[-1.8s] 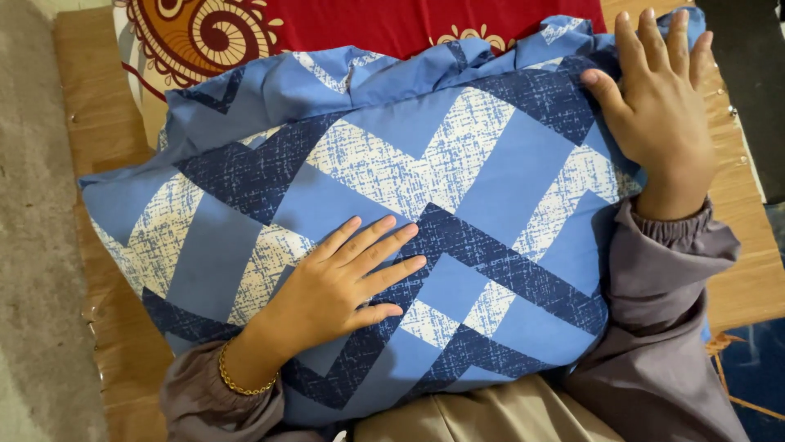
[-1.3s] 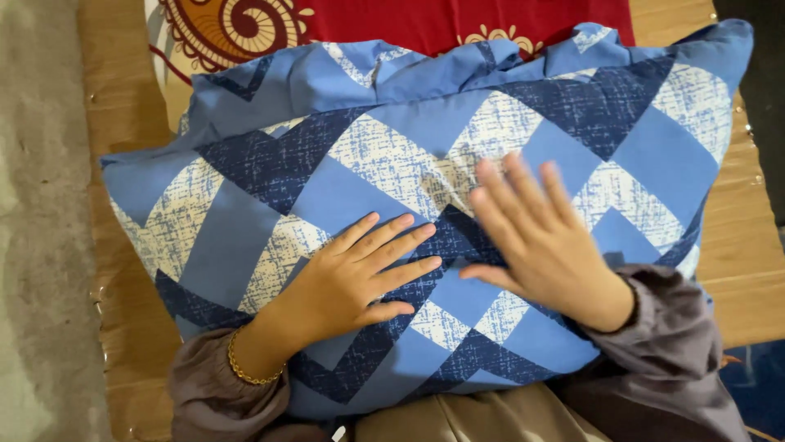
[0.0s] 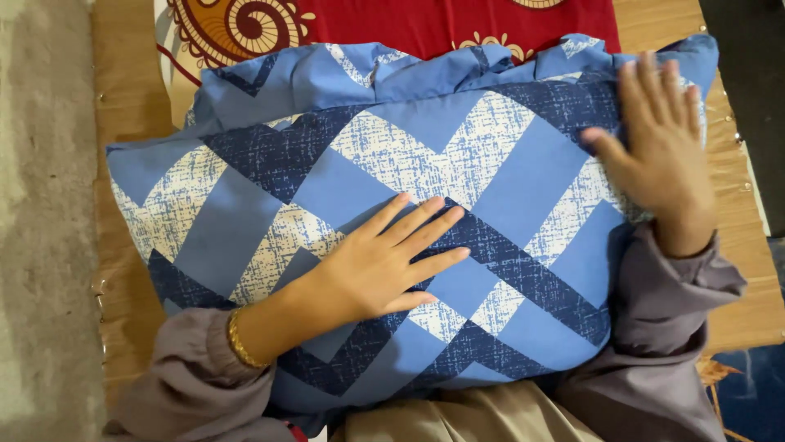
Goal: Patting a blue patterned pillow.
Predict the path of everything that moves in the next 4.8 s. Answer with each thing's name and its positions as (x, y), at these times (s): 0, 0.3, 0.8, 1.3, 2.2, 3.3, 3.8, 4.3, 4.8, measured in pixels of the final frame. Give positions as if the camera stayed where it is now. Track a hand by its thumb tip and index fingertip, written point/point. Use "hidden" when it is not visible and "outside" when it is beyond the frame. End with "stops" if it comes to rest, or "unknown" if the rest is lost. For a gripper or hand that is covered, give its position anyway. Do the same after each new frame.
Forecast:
left hand: (434, 304)/(468, 250) (475, 274)/(516, 235) (462, 266)/(495, 243) (457, 270)/(475, 251) stops
right hand: (582, 137)/(625, 66) (630, 108)/(676, 60) (600, 135)/(669, 70) (481, 231)/(478, 167) (604, 122)/(618, 73) (495, 237)/(500, 153) (512, 203)/(506, 136) (588, 121)/(611, 71) (588, 122)/(632, 65)

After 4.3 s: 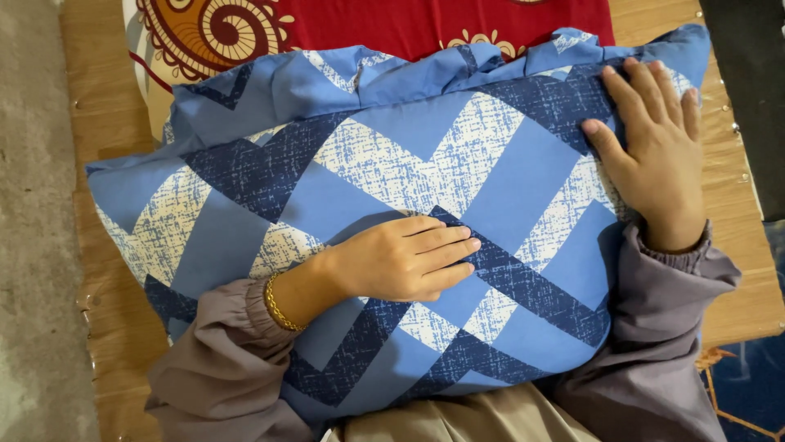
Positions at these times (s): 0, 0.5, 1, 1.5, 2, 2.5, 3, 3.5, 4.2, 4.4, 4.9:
right hand: (582, 126)/(605, 73) (582, 127)/(627, 66) (484, 279)/(460, 203) (498, 244)/(482, 169) (566, 137)/(607, 75) (583, 147)/(606, 90) (497, 268)/(477, 188) (558, 164)/(577, 92) (583, 147)/(636, 77) (552, 227)/(570, 125) (549, 325)/(501, 288)

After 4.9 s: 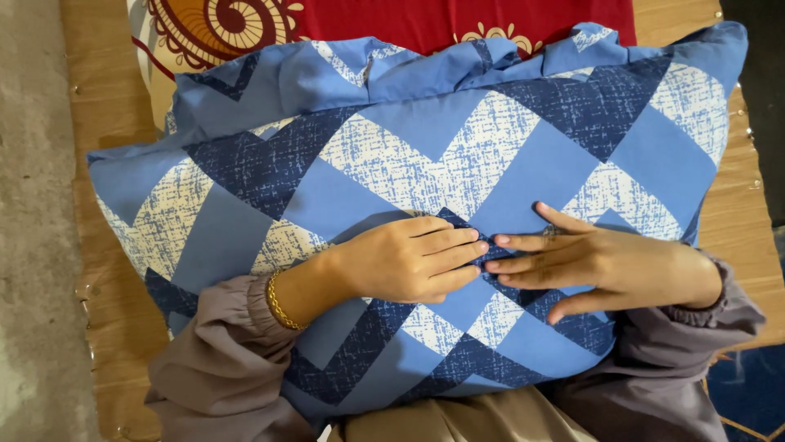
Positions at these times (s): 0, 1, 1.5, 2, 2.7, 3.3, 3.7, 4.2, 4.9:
right hand: (558, 330)/(510, 290) (637, 124)/(667, 67) (638, 150)/(707, 56) (510, 229)/(503, 164) (562, 173)/(599, 90) (595, 143)/(665, 70) (487, 272)/(484, 186) (512, 225)/(514, 144) (590, 131)/(645, 61)

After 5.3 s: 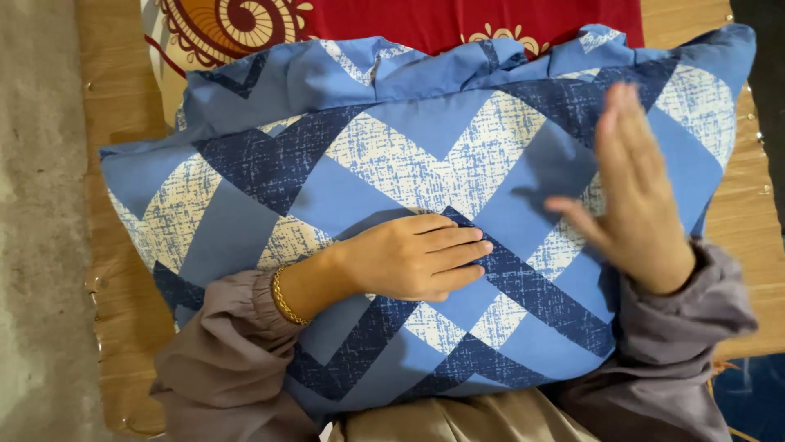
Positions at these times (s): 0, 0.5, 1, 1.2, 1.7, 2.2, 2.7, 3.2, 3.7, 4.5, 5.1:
left hand: (456, 282)/(477, 266) (451, 280)/(473, 266) (427, 267)/(458, 221) (400, 239)/(417, 173) (345, 160)/(291, 85) (377, 170)/(316, 106) (447, 311)/(470, 233) (431, 281)/(442, 189) (384, 204)/(373, 122) (447, 310)/(462, 225) (442, 278)/(451, 191)
right hand: (544, 201)/(609, 109) (499, 252)/(468, 213) (498, 255)/(470, 212) (500, 256)/(469, 213) (503, 253)/(470, 213) stops

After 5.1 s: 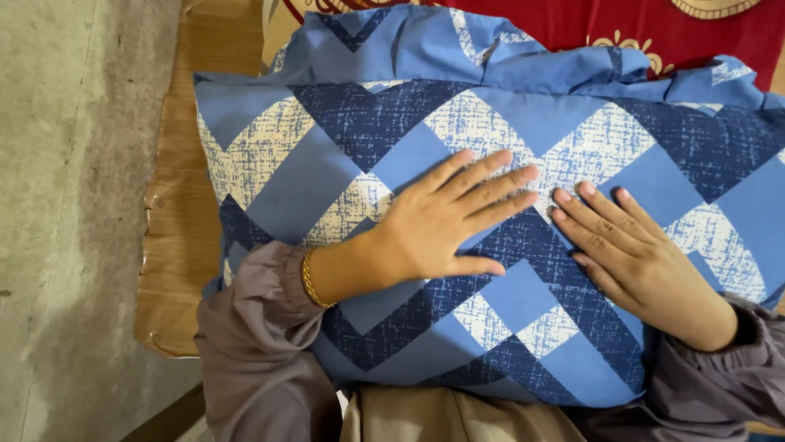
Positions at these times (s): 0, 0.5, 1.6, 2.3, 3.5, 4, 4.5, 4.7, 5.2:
left hand: (502, 276)/(534, 190) (470, 183)/(474, 101) (501, 321)/(542, 241) (435, 229)/(440, 133) (483, 353)/(523, 280) (455, 273)/(473, 192) (381, 152)/(362, 82) (370, 137)/(344, 75) (480, 298)/(502, 227)
right hand: (574, 267)/(553, 217) (572, 266)/(552, 218) (570, 265)/(562, 207) (574, 258)/(557, 204) (574, 257)/(557, 204) (573, 258)/(556, 207) (572, 259)/(554, 208) (573, 259)/(554, 208) (507, 324)/(507, 257)

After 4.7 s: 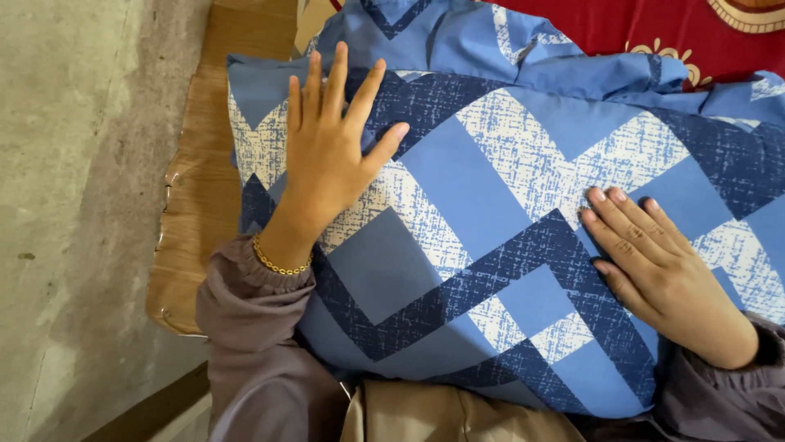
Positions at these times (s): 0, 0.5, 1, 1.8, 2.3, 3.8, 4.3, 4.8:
left hand: (402, 130)/(383, 67) (498, 299)/(528, 229) (474, 243)/(495, 179) (409, 143)/(400, 87) (493, 329)/(522, 248) (417, 162)/(404, 97) (417, 161)/(403, 96) (442, 197)/(434, 138)
right hand: (595, 269)/(581, 216) (521, 329)/(528, 260) (516, 340)/(507, 275) (513, 347)/(505, 277) (513, 342)/(509, 274) (513, 350)/(505, 279) (515, 348)/(505, 277) (518, 345)/(508, 274)

